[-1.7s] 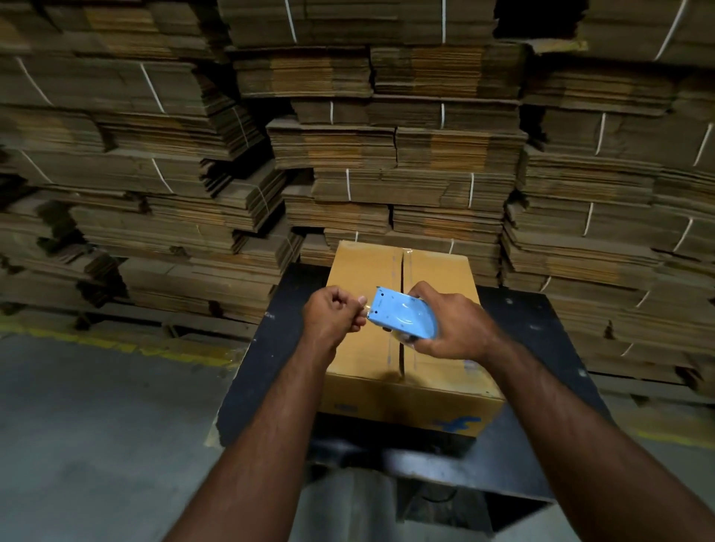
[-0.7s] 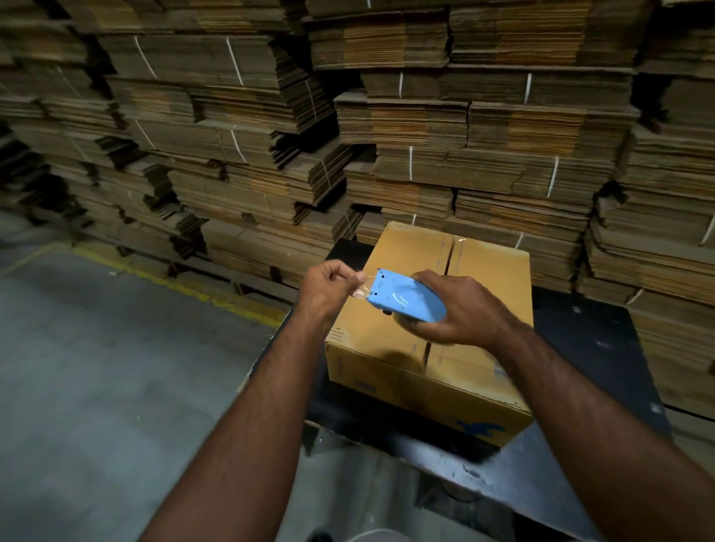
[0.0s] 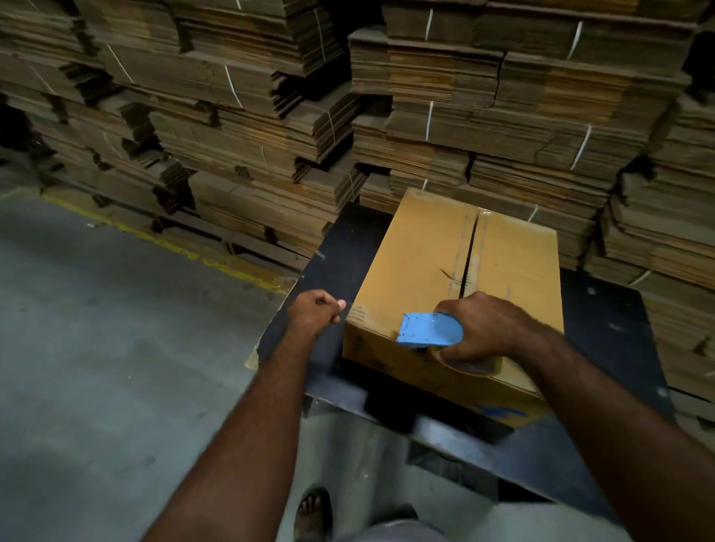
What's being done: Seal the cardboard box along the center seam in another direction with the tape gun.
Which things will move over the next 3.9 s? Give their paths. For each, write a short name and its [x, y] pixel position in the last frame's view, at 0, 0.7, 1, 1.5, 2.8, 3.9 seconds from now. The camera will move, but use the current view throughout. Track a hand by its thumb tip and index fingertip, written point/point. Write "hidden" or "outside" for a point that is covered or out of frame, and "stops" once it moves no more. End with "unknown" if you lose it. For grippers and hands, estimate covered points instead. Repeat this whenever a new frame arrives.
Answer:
blue tape gun: [438, 335] [401, 323] [398, 324] [399, 323] [468, 338] [554, 374]
brown cardboard box: [458, 300] [458, 300] [458, 300] [458, 300] [447, 284] [450, 278]
left hand: [341, 303]/[335, 312] [338, 304]/[336, 310] [324, 295]/[321, 294] [358, 348]/[370, 310] [380, 358]/[402, 322] [415, 343]/[431, 326]
right hand: [437, 355]/[438, 321] [404, 341]/[412, 311] [403, 342]/[412, 311] [403, 343]/[409, 300] [450, 352]/[446, 316] [520, 382]/[517, 344]

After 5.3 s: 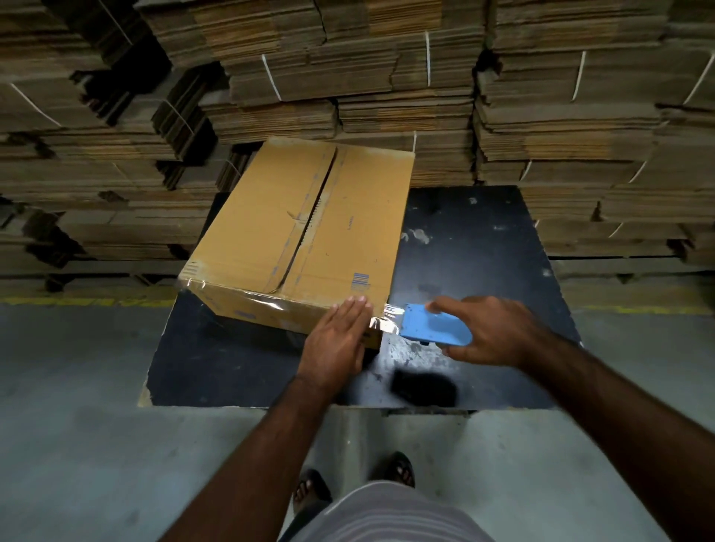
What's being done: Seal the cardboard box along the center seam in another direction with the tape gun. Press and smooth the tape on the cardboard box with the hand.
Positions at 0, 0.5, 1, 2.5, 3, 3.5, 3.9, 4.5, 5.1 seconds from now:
blue tape gun: [439, 327] [413, 328] [464, 318] [480, 334] stops
left hand: [353, 352]/[367, 306] [385, 323]/[371, 315] [389, 328]/[372, 300] [200, 292]/[218, 304] [181, 279]/[192, 286] [191, 283]/[199, 290] [175, 268]/[177, 280] [160, 256]/[200, 260] [171, 267]/[185, 254]
right hand: [439, 345]/[429, 302] [416, 343]/[408, 306] [461, 323]/[474, 301] [256, 286]/[261, 270] [189, 267]/[199, 248] [184, 262]/[196, 245] [186, 274]/[206, 253] [194, 280]/[207, 254] [182, 273]/[199, 248]

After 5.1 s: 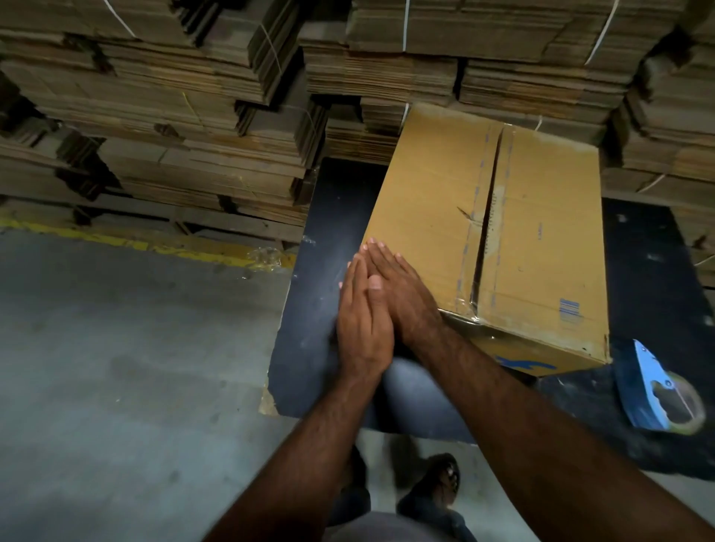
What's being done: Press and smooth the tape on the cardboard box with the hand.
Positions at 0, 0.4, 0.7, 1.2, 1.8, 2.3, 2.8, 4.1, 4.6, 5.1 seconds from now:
left hand: [371, 281]/[360, 256] [342, 257]/[361, 251] [368, 271]/[360, 245] [384, 296]/[384, 250] [416, 305]/[414, 268] [453, 320]/[455, 285] [480, 321]/[487, 281] [581, 367]/[608, 328] [633, 365]/[629, 322] [578, 381]/[612, 340]
right hand: [366, 283]/[364, 245] [363, 286]/[366, 249] [381, 294]/[390, 264] [414, 299]/[427, 274] [444, 310]/[460, 283] [481, 322]/[491, 297] [509, 328]/[522, 297] [653, 362]/[663, 330] [687, 371]/[656, 356] [651, 365]/[639, 346]

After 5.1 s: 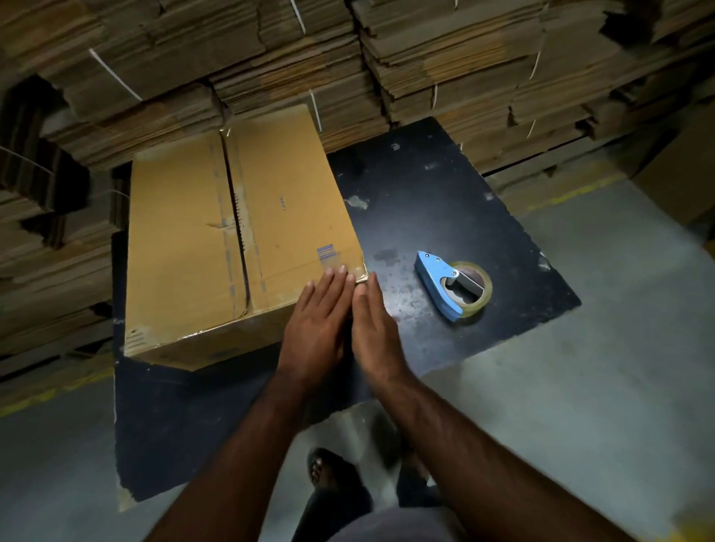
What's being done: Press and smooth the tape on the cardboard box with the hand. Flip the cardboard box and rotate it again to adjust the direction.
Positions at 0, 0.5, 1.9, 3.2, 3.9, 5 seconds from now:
brown cardboard box: [239, 238] [239, 238] [238, 236] [242, 287] [222, 281] [276, 254]
left hand: [349, 324]/[348, 277] [332, 332]/[348, 274] [162, 313]/[123, 313] [214, 251]/[183, 224] [239, 349]/[241, 282] [210, 276]/[174, 256]
right hand: [359, 287]/[369, 270] [402, 263]/[371, 281] [338, 261]/[367, 236] [214, 328]/[242, 340] [256, 232]/[272, 208] [333, 241]/[360, 211]

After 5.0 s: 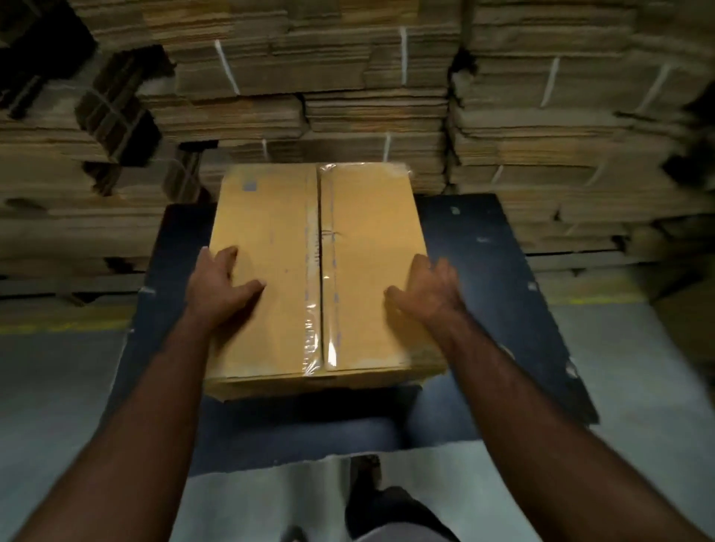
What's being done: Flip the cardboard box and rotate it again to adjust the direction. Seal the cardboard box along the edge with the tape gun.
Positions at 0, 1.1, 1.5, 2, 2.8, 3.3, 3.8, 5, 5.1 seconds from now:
blue tape gun: [483, 357] [483, 357] [469, 340] [466, 344] [514, 373] [415, 357] [367, 359] [313, 338] [313, 342]
brown cardboard box: [321, 277] [337, 283] [334, 275] stops
left hand: [261, 282]/[232, 251] [270, 399]/[275, 384] [330, 396]/[323, 354] [367, 428]/[363, 362] [431, 384]/[417, 382] [395, 396]/[399, 410] [304, 392]/[309, 406] [187, 366]/[192, 376] [194, 369]/[199, 380]
right hand: [388, 288]/[419, 267] [412, 369]/[409, 361] [489, 367]/[491, 354] [471, 381]/[485, 355] [600, 412]/[580, 433] [457, 393]/[445, 418] [358, 489]/[374, 401] [274, 387]/[274, 333] [271, 389]/[272, 337]

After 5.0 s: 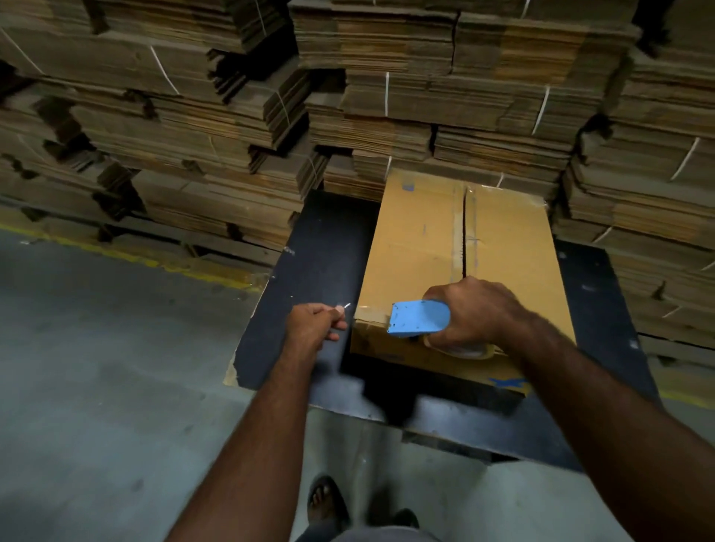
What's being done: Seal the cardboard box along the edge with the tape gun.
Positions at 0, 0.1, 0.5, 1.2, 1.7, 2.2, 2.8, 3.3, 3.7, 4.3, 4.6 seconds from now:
blue tape gun: [428, 323] [423, 323] [413, 319] [413, 321] [400, 310] [436, 307] [479, 316] [460, 315] [515, 332] [543, 341] [552, 352]
left hand: [340, 308]/[342, 317] [341, 313]/[344, 322] [351, 308]/[345, 321] [371, 341]/[354, 291] [354, 323]/[365, 296] [348, 317]/[359, 280] [366, 334]/[369, 282] [402, 363]/[408, 306] [399, 359]/[410, 298] [435, 373]/[451, 314] [436, 374]/[454, 311]
right hand: [425, 338]/[425, 299] [421, 339]/[422, 302] [407, 332]/[413, 300] [407, 335]/[415, 304] [400, 322]/[399, 285] [430, 325]/[435, 292] [467, 333]/[458, 290] [450, 332]/[452, 296] [502, 349]/[491, 302] [533, 358]/[517, 306] [542, 373]/[526, 314]

